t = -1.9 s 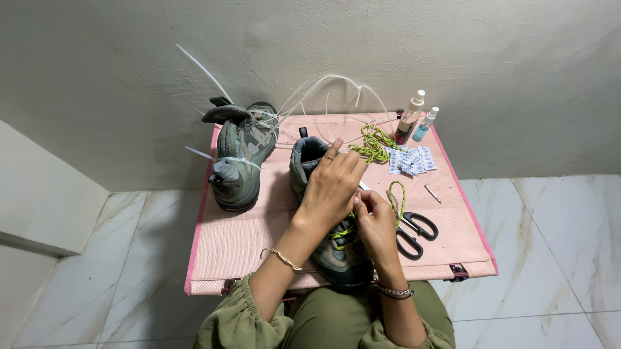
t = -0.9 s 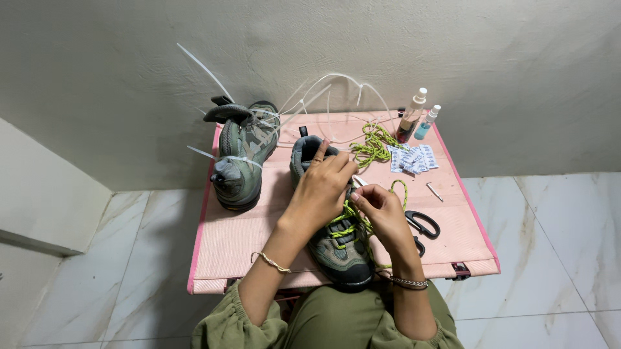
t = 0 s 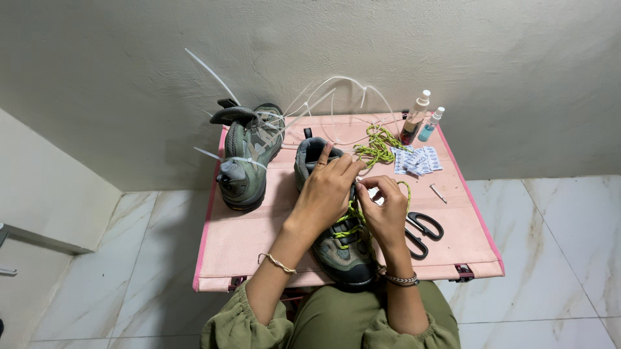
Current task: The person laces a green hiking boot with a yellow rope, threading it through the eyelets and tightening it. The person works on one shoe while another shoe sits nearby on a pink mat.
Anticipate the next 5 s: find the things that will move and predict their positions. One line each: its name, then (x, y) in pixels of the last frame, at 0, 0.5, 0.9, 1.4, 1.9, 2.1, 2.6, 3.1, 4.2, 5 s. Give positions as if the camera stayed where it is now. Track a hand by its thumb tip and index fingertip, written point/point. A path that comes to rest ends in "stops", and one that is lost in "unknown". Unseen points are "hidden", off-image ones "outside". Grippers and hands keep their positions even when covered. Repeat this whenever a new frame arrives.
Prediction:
yellow-green shoelace: (353, 221) (355, 217) (363, 214) (367, 213) (369, 218) (379, 201) (376, 202) (388, 199) (379, 193) (397, 192)
left hand: (352, 180)/(366, 166) (357, 191)/(361, 177) (376, 187)/(365, 178) (365, 194)/(361, 181) (371, 156)/(379, 155) (379, 172)/(383, 170) (375, 186)/(373, 172) (374, 186)/(368, 176) (357, 193)/(376, 160) (355, 165)/(375, 162)
right hand: (358, 184)/(359, 184) (369, 178)/(365, 176) (393, 179)/(388, 179) (423, 180)/(415, 177) (364, 190)/(369, 173) (364, 191)/(365, 184) (383, 178)/(377, 180) (411, 179)/(406, 177) (370, 183)/(370, 186) (401, 184)/(398, 176)

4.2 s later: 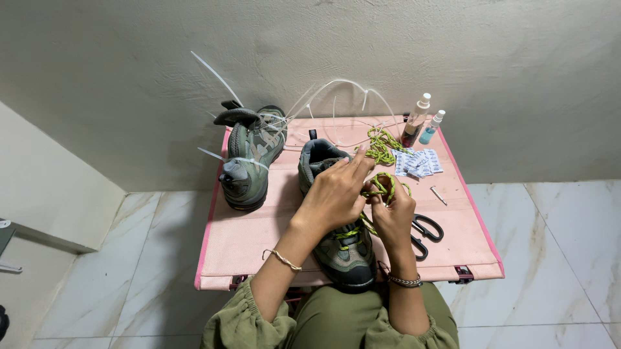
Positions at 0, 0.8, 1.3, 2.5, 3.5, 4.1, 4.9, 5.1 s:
yellow-green shoelace: (379, 194) (397, 193) (392, 190) (379, 193) (365, 207) (336, 230) (316, 232) (327, 226)
left hand: (358, 194)/(376, 161) (356, 166)/(375, 164) (360, 191)/(367, 178) (358, 220)/(311, 198) (355, 224)/(361, 214) (299, 215)/(312, 213) (370, 254)/(378, 215) (381, 250)/(383, 218)
right hand: (371, 184)/(370, 187) (401, 185)/(398, 177) (376, 180)/(373, 180) (370, 181)/(368, 181) (362, 222)/(366, 221) (373, 237)/(358, 246) (368, 240)/(359, 230) (365, 224)/(361, 226)

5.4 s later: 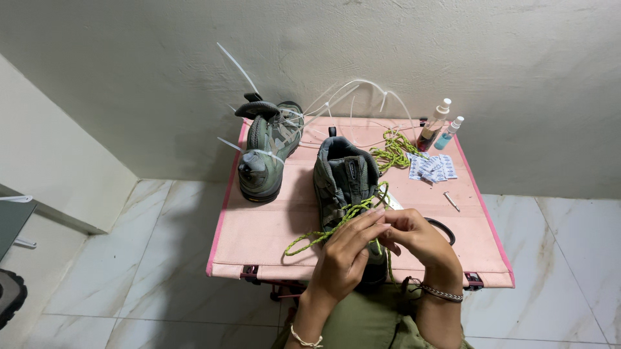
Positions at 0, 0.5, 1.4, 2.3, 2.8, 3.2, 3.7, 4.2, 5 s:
yellow-green shoelace: (347, 215) (357, 220) (358, 225) (369, 222) (378, 230) (369, 229) stops
left hand: (361, 242)/(388, 224) (334, 217)/(337, 219) (339, 212)/(340, 219) (350, 233)/(349, 234) (353, 216)/(355, 207) (356, 208)/(349, 204) stops
right hand: (375, 227)/(373, 239) (387, 195)/(379, 199) (374, 199)/(368, 198) (439, 182)/(437, 180) (381, 203)/(381, 203) (375, 212)/(374, 208) (375, 209)/(370, 202) (377, 202)/(375, 201) (369, 206)/(372, 199)

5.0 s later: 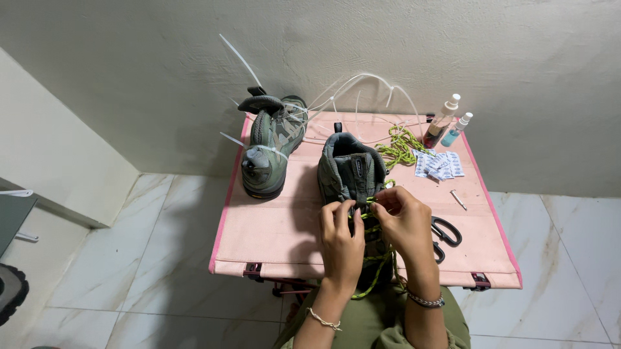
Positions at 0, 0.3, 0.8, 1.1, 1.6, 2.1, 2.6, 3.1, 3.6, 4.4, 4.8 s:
yellow-green shoelace: (374, 228) (372, 227) (376, 226) (372, 229) (371, 231) (367, 230) (356, 228) (359, 238) (339, 217) (349, 213) (349, 213)
left hand: (355, 211)/(354, 203) (353, 210)/(356, 205) (355, 209)/(355, 201) (352, 211)/(355, 200) (350, 205)/(354, 194) (352, 203)/(352, 204) (307, 212)/(312, 212) (347, 217)/(348, 224) (302, 233)/(298, 241) (305, 208)/(317, 206) (317, 210)/(305, 202)
right hand: (373, 206)/(375, 199) (373, 206)/(376, 204) (376, 206)/(375, 205) (372, 205)/(374, 203) (365, 202)/(366, 202) (368, 209)/(370, 201) (353, 213)/(350, 201) (357, 214)/(353, 199) (354, 216)/(350, 196) (380, 204)/(376, 200) (378, 204)/(376, 201)

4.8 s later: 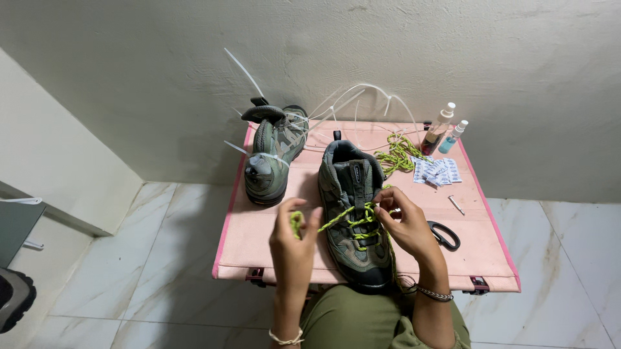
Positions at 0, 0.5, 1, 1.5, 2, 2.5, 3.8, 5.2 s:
yellow-green shoelace: (349, 216) (357, 217) (338, 222) (358, 220) (354, 217) (326, 218) (363, 231) (354, 220)
left hand: (318, 213)/(306, 206) (341, 211)/(343, 220) (297, 206)/(307, 215) (354, 215)/(348, 206) (321, 204)/(326, 198) (344, 222)/(343, 228) (348, 233)/(357, 203) (331, 213)/(334, 204)
right hand: (377, 208)/(375, 205) (373, 216)/(380, 213) (370, 216)/(372, 201) (373, 211)/(376, 205) (371, 208)/(375, 204) (354, 213)/(354, 206) (386, 233)/(381, 239) (358, 214)/(359, 209)

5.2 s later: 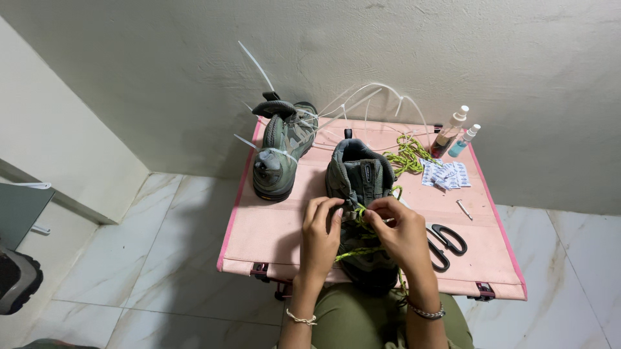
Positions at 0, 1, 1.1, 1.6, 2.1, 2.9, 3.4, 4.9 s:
green hiking boot: (362, 212) (360, 209) (360, 210) (359, 209) (359, 209) (358, 209) (358, 210) (387, 202)
yellow-green shoelace: (361, 218) (355, 210) (358, 209) (351, 208) (352, 215) (341, 249) (342, 251) (395, 239)
left hand: (338, 210)/(342, 202) (343, 199)/(341, 203) (355, 197)/(343, 198) (344, 188)/(338, 192) (342, 193)/(342, 195) (346, 194)/(344, 196) (345, 193)/(332, 169) (395, 186)/(394, 157)
right hand: (365, 213)/(366, 207) (356, 215)/(362, 219) (357, 214)/(361, 217) (355, 209)/(357, 210) (357, 205)/(360, 207) (355, 205)/(357, 207) (356, 205)/(358, 206) (402, 196)/(400, 201)

